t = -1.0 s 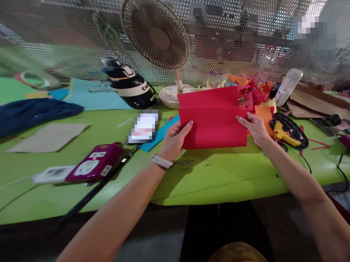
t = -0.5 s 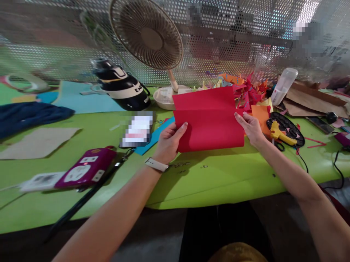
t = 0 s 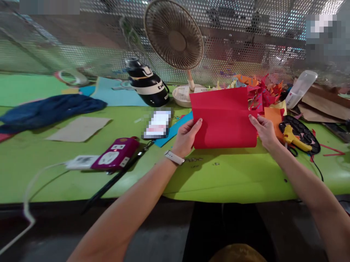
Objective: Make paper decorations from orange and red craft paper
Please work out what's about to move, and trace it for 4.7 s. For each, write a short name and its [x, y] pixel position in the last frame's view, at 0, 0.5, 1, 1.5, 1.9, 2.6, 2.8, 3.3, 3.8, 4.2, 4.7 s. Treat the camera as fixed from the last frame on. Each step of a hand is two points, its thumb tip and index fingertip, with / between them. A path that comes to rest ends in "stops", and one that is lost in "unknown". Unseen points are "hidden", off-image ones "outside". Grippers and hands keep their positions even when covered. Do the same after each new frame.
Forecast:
folded red paper sheet: [225, 128] [225, 129] [226, 129] [226, 143] [225, 147] [226, 146] [226, 147] [225, 146] [226, 146] stops
right hand: [250, 115]/[260, 127] [250, 116]/[260, 127] [250, 116]/[260, 127] [240, 133]/[254, 137] [242, 136]/[250, 141] [243, 135]/[239, 132] [230, 136]/[236, 133] [232, 141]/[238, 138] [239, 142]/[241, 137] [240, 141]/[242, 137] [245, 142]/[246, 138]

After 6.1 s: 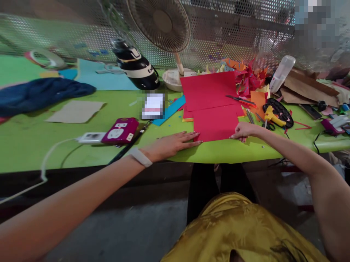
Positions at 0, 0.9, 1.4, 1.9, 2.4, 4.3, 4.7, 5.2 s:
folded red paper sheet: [217, 123] [217, 126] [217, 126] [213, 123] [200, 91] [199, 103] stops
orange-handled craft knife: [242, 100] [242, 100] [242, 100] [242, 100] [242, 100] [238, 107] [235, 110] [234, 110]
left hand: [179, 143]/[200, 144] [176, 146]/[199, 145] [172, 148]/[191, 147] [195, 121]/[199, 121] [187, 96]/[185, 93] [193, 107]/[182, 89] [208, 120]/[205, 108] [210, 119]/[208, 107]
right hand: [229, 139]/[238, 139] [235, 125]/[236, 118] [234, 128]/[240, 128] [236, 123]/[238, 124] [249, 122]/[253, 121] [243, 109]/[239, 107] [237, 112]/[234, 111] [239, 113]/[236, 112]

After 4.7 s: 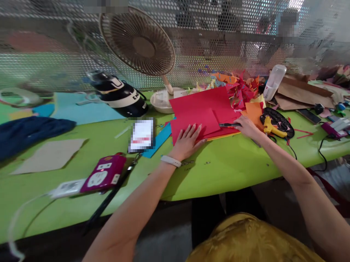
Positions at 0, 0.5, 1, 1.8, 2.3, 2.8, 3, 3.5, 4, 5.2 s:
orange-handled craft knife: [232, 125] [230, 126] [229, 128] [227, 129] [226, 129] [224, 129] [228, 127] [224, 129] [226, 127] [224, 131]
left hand: [205, 140]/[200, 126] [207, 138]/[203, 125] [208, 139]/[205, 127] [208, 139]/[206, 127] [208, 139]/[205, 127] [208, 139]/[206, 126] [208, 137]/[206, 123] [208, 143]/[204, 129] [211, 141]/[209, 127] [211, 147]/[203, 130]
right hand: [235, 126]/[232, 125] [237, 127]/[234, 125] [234, 129]/[233, 126] [233, 130]/[229, 128] [231, 132]/[227, 128] [229, 132]/[225, 127] [232, 129]/[228, 126] [228, 132]/[224, 128] [231, 130]/[226, 125] [230, 133]/[226, 130]

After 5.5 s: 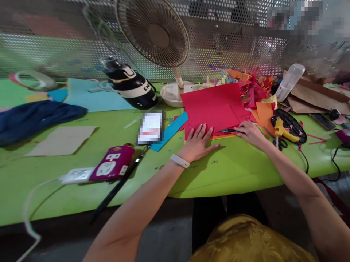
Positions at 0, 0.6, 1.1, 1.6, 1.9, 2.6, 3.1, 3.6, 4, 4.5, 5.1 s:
orange-handled craft knife: [232, 131] [230, 131] [229, 133] [228, 132] [226, 133] [220, 134] [215, 136] [209, 143] [246, 123] [263, 122] [263, 122]
right hand: [236, 133]/[233, 130] [235, 134]/[231, 131] [234, 135]/[230, 132] [233, 134]/[229, 131] [232, 136]/[228, 133] [226, 136]/[222, 132] [221, 137]/[217, 133] [217, 143]/[213, 140] [250, 127]/[246, 122] [238, 127]/[236, 116] [234, 123]/[231, 124]

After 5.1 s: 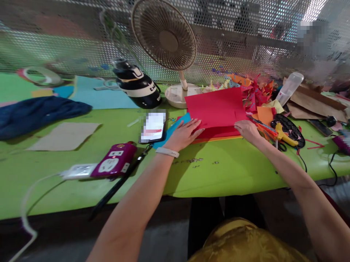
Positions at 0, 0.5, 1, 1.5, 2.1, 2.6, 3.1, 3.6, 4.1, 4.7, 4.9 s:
folded red paper sheet: [213, 119] [218, 130] [217, 135] [216, 136] [213, 135] [212, 137] [212, 136] [213, 137] stops
left hand: [202, 130]/[202, 121] [214, 142]/[218, 139] [218, 139]/[216, 144] [211, 136]/[208, 141] [210, 136]/[204, 140] stops
right hand: [235, 126]/[233, 127] [235, 141]/[231, 140] [231, 140]/[229, 134] [232, 143]/[228, 134] [221, 167]/[218, 145] [221, 168]/[218, 147] [220, 168]/[218, 148] [220, 168]/[218, 148] [221, 168]/[217, 151] [223, 160]/[221, 147] [223, 160]/[221, 148]

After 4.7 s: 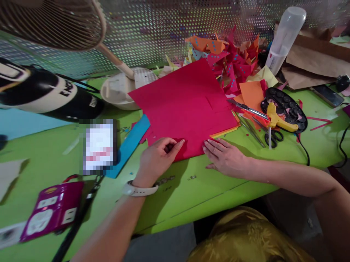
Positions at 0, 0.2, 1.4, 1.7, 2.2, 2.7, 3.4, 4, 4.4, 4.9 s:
left hand: [183, 142]/[176, 148] [184, 142]/[177, 149] [185, 144]/[175, 151] [186, 144]/[175, 151] [186, 142]/[176, 151] [187, 142]/[179, 149] [190, 148]/[210, 138] [190, 149]/[213, 143] [186, 150]/[209, 146] [150, 163]/[181, 155]
right hand: [206, 166]/[202, 149] [206, 167]/[202, 150] [202, 192]/[202, 155] [202, 191]/[203, 154] [204, 190]/[204, 155] [204, 189]/[205, 154] [208, 182]/[208, 150] [210, 176]/[208, 148] [211, 175]/[210, 148] [225, 169]/[220, 145]

